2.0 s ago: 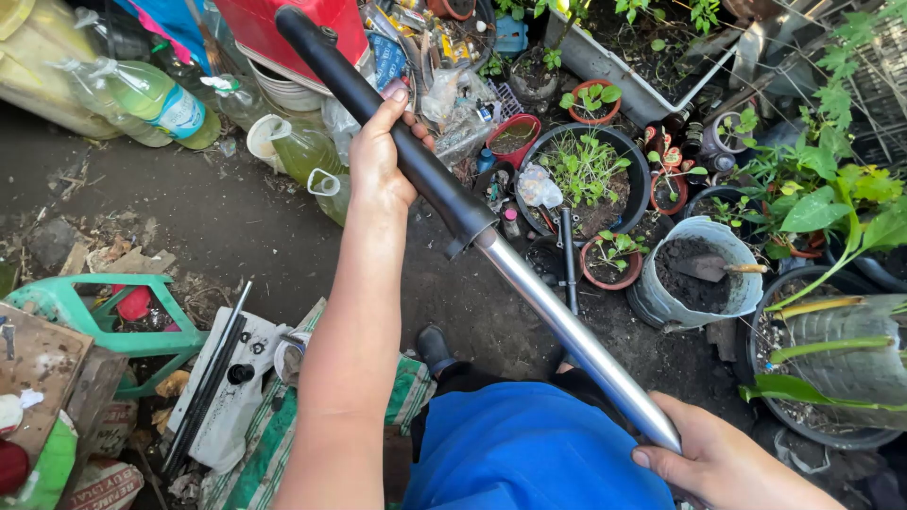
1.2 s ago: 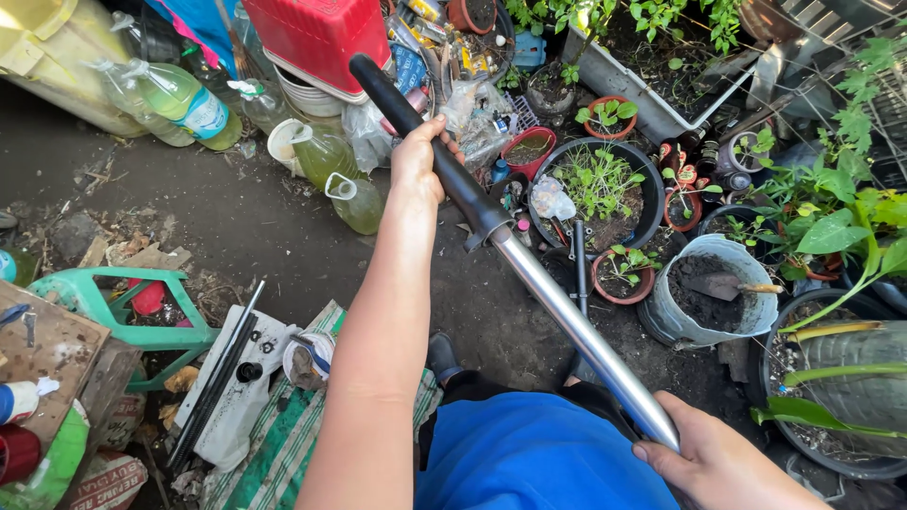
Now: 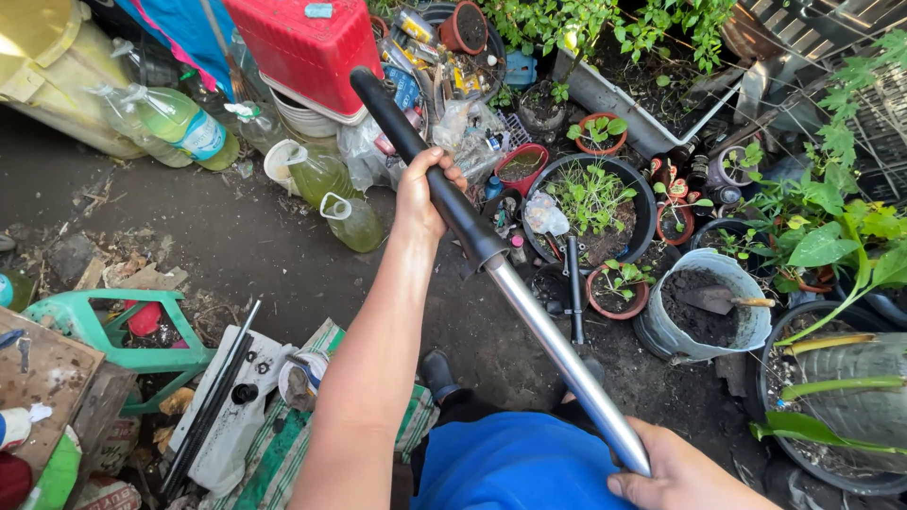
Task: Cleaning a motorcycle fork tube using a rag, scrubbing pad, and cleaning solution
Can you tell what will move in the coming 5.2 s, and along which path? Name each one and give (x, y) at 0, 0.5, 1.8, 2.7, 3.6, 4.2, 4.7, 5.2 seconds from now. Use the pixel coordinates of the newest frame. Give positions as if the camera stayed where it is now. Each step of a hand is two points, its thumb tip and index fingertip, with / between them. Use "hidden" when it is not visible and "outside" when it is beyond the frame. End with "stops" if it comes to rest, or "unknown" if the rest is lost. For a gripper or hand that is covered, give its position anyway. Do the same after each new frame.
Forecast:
black outer fork tube: (427, 166) (426, 159) (442, 141) (353, 122) (388, 194) (425, 190) (445, 173) (445, 176)
chrome inner fork tube: (564, 357) (558, 347) (595, 369) (567, 356) (616, 348) (611, 340) (615, 344) (620, 348)
left hand: (442, 150)/(437, 157) (447, 148)/(445, 150) (449, 132)/(449, 130) (375, 103)/(371, 115) (409, 208)/(418, 190) (453, 230)/(462, 202) (512, 251)/(498, 208) (507, 251)/(497, 207)
right hand: (608, 485)/(583, 440) (602, 456)/(592, 419) (652, 475)/(628, 460) outside (750, 492)/(751, 479) (689, 485)/(703, 475) (695, 464)/(715, 457) (717, 465)/(729, 466)

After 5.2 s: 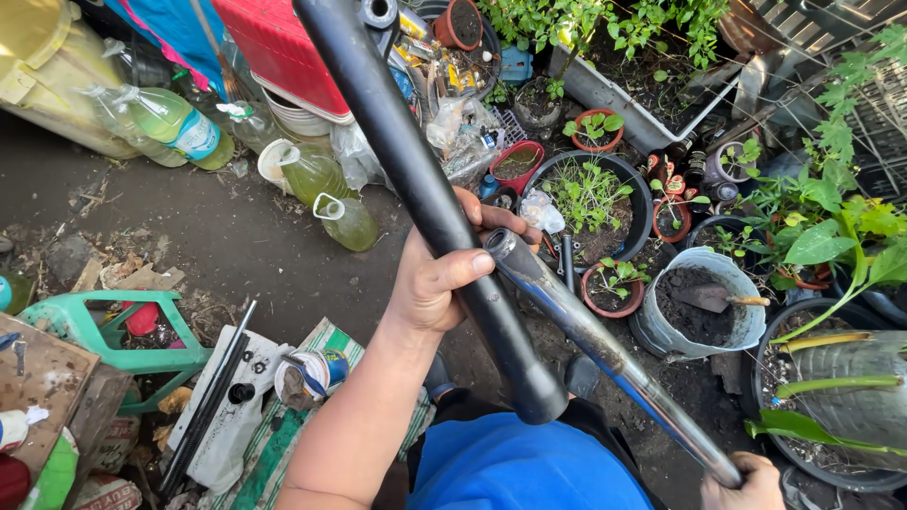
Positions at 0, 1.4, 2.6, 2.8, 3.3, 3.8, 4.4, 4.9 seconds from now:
black outer fork tube: (422, 191) (426, 190) (531, 314) (528, 305) (532, 298) (539, 290) (546, 282) (546, 282)
chrome inner fork tube: (609, 354) (669, 371) (631, 385) (625, 374) (621, 365) (626, 353) (572, 343) (425, 338)
left hand: (486, 268)/(477, 222) (506, 234)/(482, 210) (541, 319)/(527, 322) (538, 314)/(523, 315) (540, 313)/(523, 310) (548, 320)/(524, 309) (575, 351)/(581, 353) (450, 338)/(435, 340)
right hand: (710, 467)/(722, 468) outside (658, 487)/(669, 496) (657, 475)/(670, 484) (663, 473)/(681, 470) (668, 461)/(685, 463) (604, 420)/(612, 420) (478, 409)/(478, 396)

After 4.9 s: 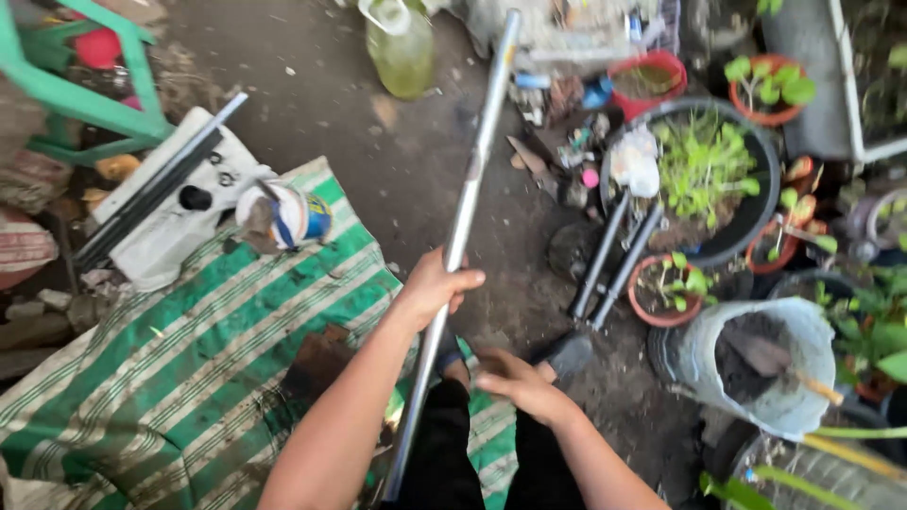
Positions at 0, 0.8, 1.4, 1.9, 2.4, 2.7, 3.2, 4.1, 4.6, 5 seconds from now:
chrome inner fork tube: (453, 262) outside outside hidden hidden outside outside (347, 18) (325, 68) (205, 94)
left hand: (484, 278)/(465, 270) (354, 299)/(314, 270) (62, 402)/(65, 445) outside (126, 362)/(23, 383) (141, 352)/(21, 358) (151, 345)/(75, 317) (202, 372)/(110, 349) (161, 352)/(89, 284) outside
right hand: (478, 376)/(478, 352) (429, 114)/(383, 51) outside unknown

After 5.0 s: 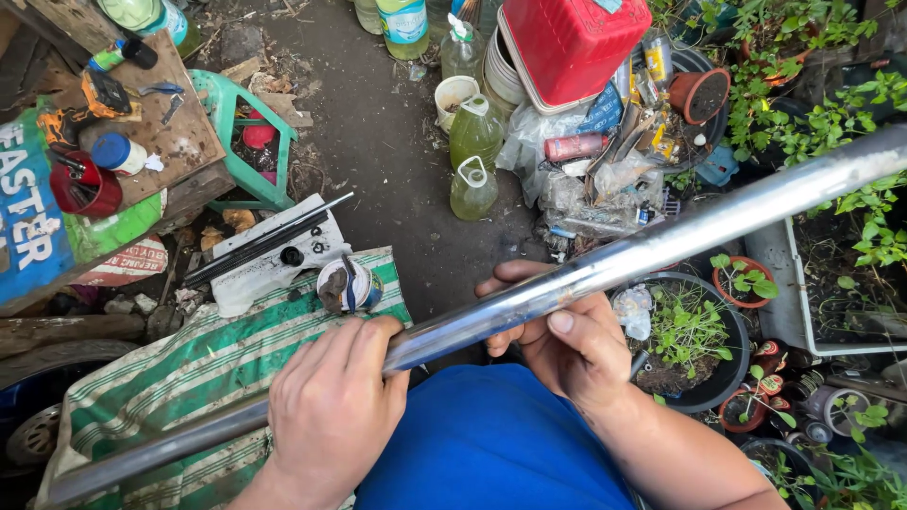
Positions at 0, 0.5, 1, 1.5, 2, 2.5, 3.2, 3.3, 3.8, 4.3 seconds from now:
chrome inner fork tube: (493, 315) (483, 309) (475, 292) (489, 287) (501, 286) (506, 287) (522, 283) (523, 281) (516, 284) (509, 290)
left hand: (387, 345)/(395, 336) (360, 345)/(388, 321) (397, 361)/(394, 343) (432, 368)/(407, 365) (440, 392)/(437, 375) (438, 409)/(431, 398) (438, 430)/(434, 416) (433, 433)/(431, 417) (387, 430)/(385, 446) (391, 432)/(388, 450)
right hand: (555, 324)/(502, 268) (550, 307)/(493, 265) (491, 285)/(456, 281) (486, 307)/(476, 274) (506, 304)/(480, 279) (498, 312)/(487, 304) (514, 311)/(500, 304) (519, 308)/(504, 303) (552, 288)/(520, 240) (541, 277)/(525, 235)

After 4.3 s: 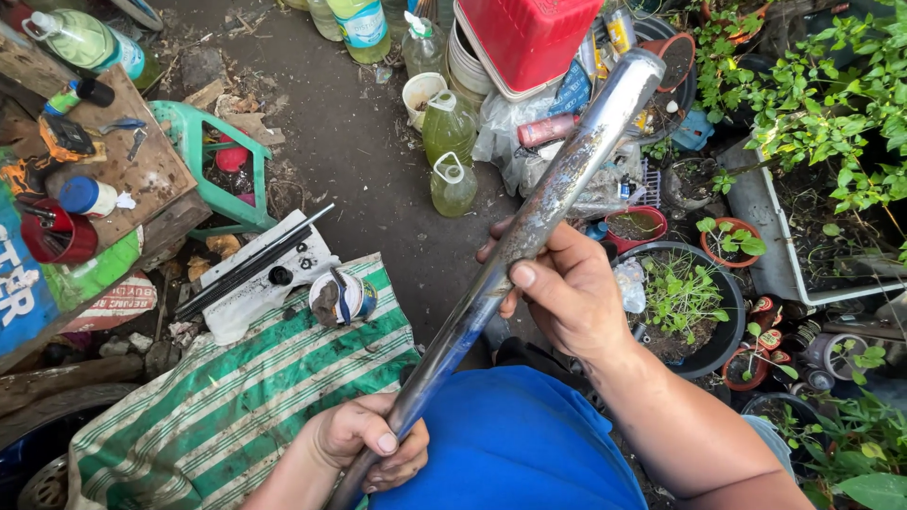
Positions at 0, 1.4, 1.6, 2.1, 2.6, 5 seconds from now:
chrome inner fork tube: (489, 288) (444, 330) (444, 329) (424, 381) (388, 407) (287, 231)
left hand: (391, 443)/(391, 461) (405, 398)/(385, 428) (407, 406)/(389, 433) (435, 425)/(421, 450) (432, 456)/(431, 479) (302, 246)/(313, 261)
right hand: (516, 271)/(498, 231) (574, 177)/(539, 199) (544, 191)/(530, 209) (500, 264)/(496, 275) (436, 303)/(442, 310) (187, 172)/(180, 157)

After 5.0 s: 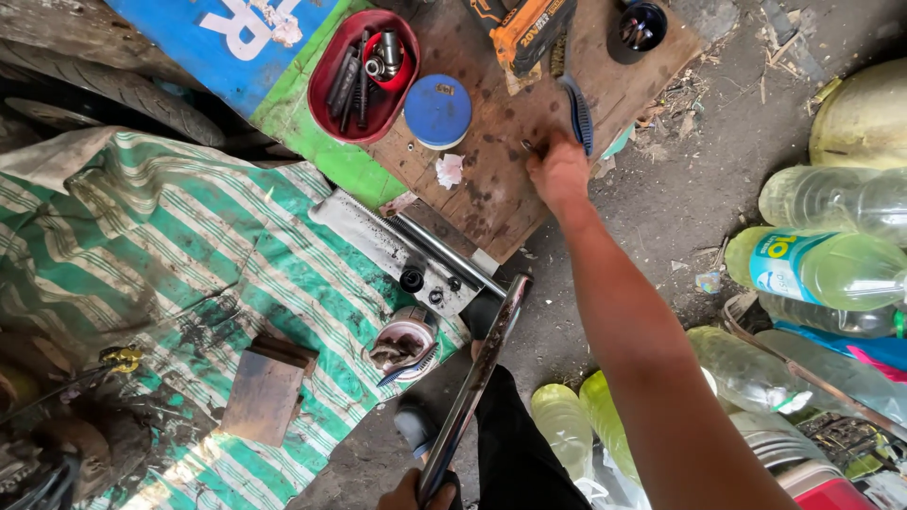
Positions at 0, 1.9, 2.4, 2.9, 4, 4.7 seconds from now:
chrome inner fork tube: (468, 397) hidden hidden (446, 410) outside outside
sandpaper scrubbing piece: (522, 78) (528, 115) (562, 177) (597, 221) outside outside
right hand: (526, 162)/(548, 140) (550, 129)/(552, 124) (574, 190)/(590, 192) (626, 233)/(647, 209) outside outside

